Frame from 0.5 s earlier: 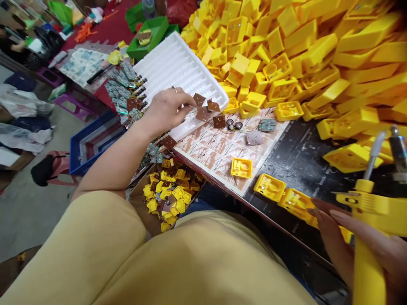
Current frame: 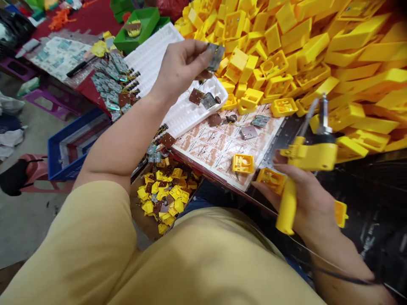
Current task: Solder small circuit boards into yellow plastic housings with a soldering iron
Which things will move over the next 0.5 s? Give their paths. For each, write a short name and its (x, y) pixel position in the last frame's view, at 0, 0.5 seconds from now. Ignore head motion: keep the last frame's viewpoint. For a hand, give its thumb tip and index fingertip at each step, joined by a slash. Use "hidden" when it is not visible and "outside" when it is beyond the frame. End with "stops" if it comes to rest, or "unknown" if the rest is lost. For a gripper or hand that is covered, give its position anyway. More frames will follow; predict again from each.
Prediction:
yellow soldering gun: (308, 157) (287, 157)
small wired circuit board: (215, 57) (231, 150)
left hand: (220, 52)/(215, 61) (232, 147)/(240, 146)
right hand: (255, 180)/(268, 162) (252, 185)/(259, 170)

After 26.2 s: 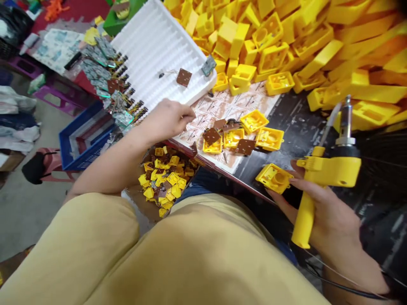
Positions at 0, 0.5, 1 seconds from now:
yellow soldering gun: (327, 171) (318, 162) (310, 152)
yellow plastic housing: (274, 178) (263, 168) (257, 164)
left hand: (190, 115)/(194, 118) (204, 108)/(207, 112) (220, 136)/(232, 142)
right hand: (270, 190)/(288, 173) (260, 185)/(286, 164) (256, 180)/(277, 159)

